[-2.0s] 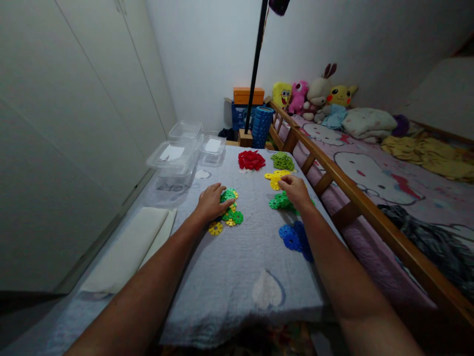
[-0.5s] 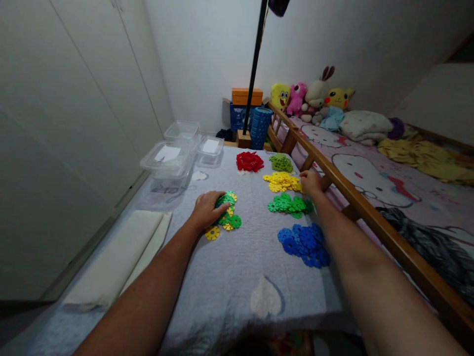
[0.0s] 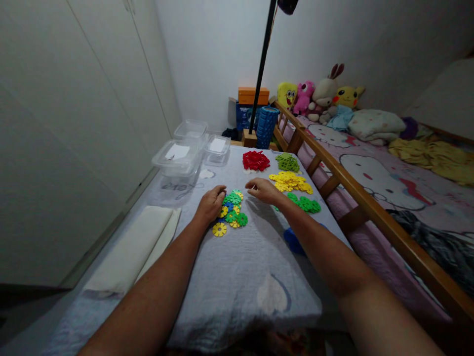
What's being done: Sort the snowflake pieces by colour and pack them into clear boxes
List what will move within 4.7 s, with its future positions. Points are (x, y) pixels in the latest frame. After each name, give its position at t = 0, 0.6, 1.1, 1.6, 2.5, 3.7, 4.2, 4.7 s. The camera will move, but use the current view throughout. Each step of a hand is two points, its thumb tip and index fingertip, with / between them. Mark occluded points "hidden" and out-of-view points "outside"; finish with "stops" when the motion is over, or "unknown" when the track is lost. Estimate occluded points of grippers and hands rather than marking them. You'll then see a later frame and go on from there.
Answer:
green snowflake piece: (237, 195) (235, 196) (289, 192) (313, 201) hidden hidden hidden hidden
green snowflake piece: hidden hidden (235, 198) (235, 198) (235, 198) (254, 188) (278, 202) hidden
right hand: (249, 192)/(244, 190) (238, 201)/(234, 196) (293, 191)/(293, 192) (317, 201)/(316, 200) (296, 193)/(292, 193) (260, 191)/(254, 190) (283, 203)/(275, 199) (268, 204)/(263, 201)

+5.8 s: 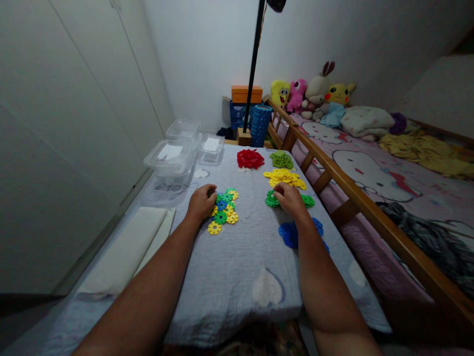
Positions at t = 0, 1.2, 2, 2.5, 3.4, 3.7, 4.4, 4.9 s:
yellow snowflake piece: (233, 218) (233, 218) (237, 213) (238, 212) (286, 175) (292, 178) (304, 183) (301, 183)
right hand: (276, 194)/(273, 193) (250, 204)/(248, 202) (240, 218)/(234, 207) (240, 218)/(237, 209) (289, 177)/(287, 177) unknown

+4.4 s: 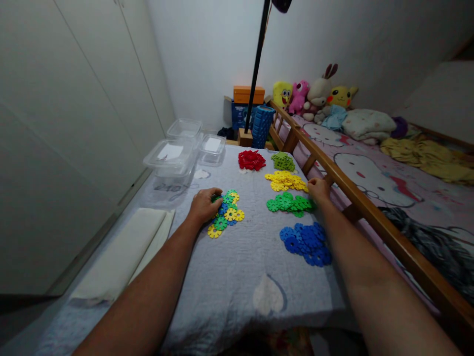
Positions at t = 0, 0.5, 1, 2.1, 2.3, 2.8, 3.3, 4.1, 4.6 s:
yellow snowflake piece: (239, 215) (239, 215) (239, 215) (294, 176) (301, 176) (296, 180) hidden hidden hidden
right hand: (310, 187)/(306, 185) (307, 189)/(305, 187) (266, 192)/(264, 192) (297, 177)/(295, 176) (306, 177)/(302, 176) (301, 181)/(297, 180) (297, 176)/(293, 175) (233, 218)/(231, 213) (243, 210)/(240, 209)

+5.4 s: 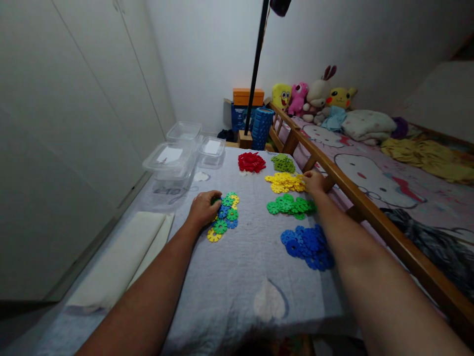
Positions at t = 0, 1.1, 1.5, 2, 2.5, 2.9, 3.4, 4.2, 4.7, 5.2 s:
yellow snowflake piece: (235, 201) (235, 201) (234, 200) (236, 199) (248, 191) (272, 181) (271, 181) hidden hidden hidden
green snowflake piece: hidden hidden hidden hidden (232, 197) (232, 197) (232, 197) (235, 197) (264, 197) (283, 202)
right hand: (305, 179)/(301, 177) (258, 201)/(253, 200) (237, 202)/(230, 197) (238, 205)/(233, 198) (253, 192)/(253, 190) (277, 181)/(273, 180) (274, 182)/(271, 182) (235, 202)/(232, 193) (265, 197)/(262, 195) (289, 199)/(283, 198)

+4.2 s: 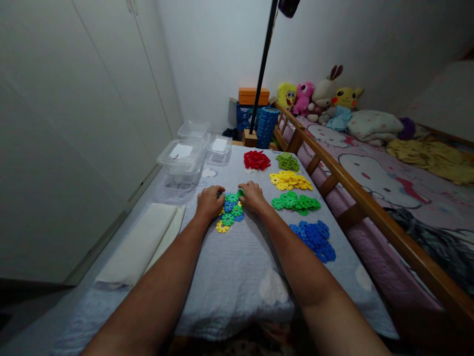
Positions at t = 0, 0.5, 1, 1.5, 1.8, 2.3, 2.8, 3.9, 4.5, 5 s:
green snowflake piece: (241, 193) (269, 193) (287, 198) (286, 200) hidden hidden hidden hidden hidden hidden
green snowflake piece: (238, 211) (238, 211) (238, 211) (238, 211) (238, 211) (237, 210) (244, 210) (303, 199) hidden hidden
left hand: (223, 196)/(225, 192) (223, 197)/(226, 193) (223, 197)/(225, 193) (223, 197)/(225, 193) (223, 195)/(225, 191) (225, 201)/(225, 191) (227, 229)/(225, 198) (226, 222)/(225, 202) (228, 221)/(225, 201) (226, 218)/(223, 201)
right hand: (241, 198)/(238, 189) (270, 193)/(267, 191) (292, 196)/(287, 195) (291, 193)/(286, 191) (254, 203)/(250, 200) (236, 215)/(236, 206) (248, 209)/(246, 208) (307, 198)/(302, 198) (268, 197)/(264, 196) (239, 221)/(240, 212)

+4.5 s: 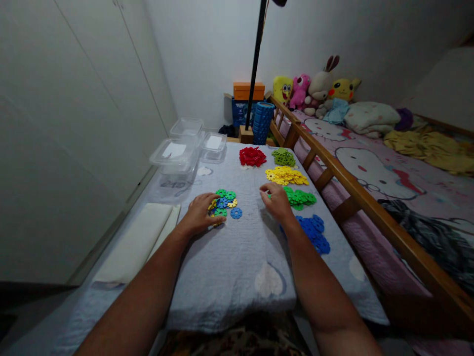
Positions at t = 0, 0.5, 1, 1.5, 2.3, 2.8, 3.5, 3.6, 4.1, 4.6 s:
blue snowflake piece: (236, 213) (236, 212) (254, 205) (294, 217) hidden hidden hidden hidden hidden hidden
yellow snowflake piece: (233, 203) (233, 203) (233, 203) (233, 203) (233, 203) (231, 204) (234, 212) (237, 212) (279, 209) (309, 225)
left hand: (223, 218)/(221, 199) (222, 215)/(219, 199) (217, 205)/(215, 198) (217, 206)/(215, 199) (217, 206)/(216, 199) (216, 206)/(217, 199) (228, 206)/(229, 196) (228, 208)/(230, 198) (230, 212)/(233, 204) (232, 210)/(234, 201)
right hand: (263, 193)/(259, 192) (235, 217)/(236, 209) (258, 204)/(257, 205) (298, 216)/(295, 216) (288, 210)/(284, 211) (232, 211)/(228, 205) (232, 215)/(235, 207) (234, 215)/(236, 207) (279, 214)/(275, 203) (313, 231)/(303, 220)

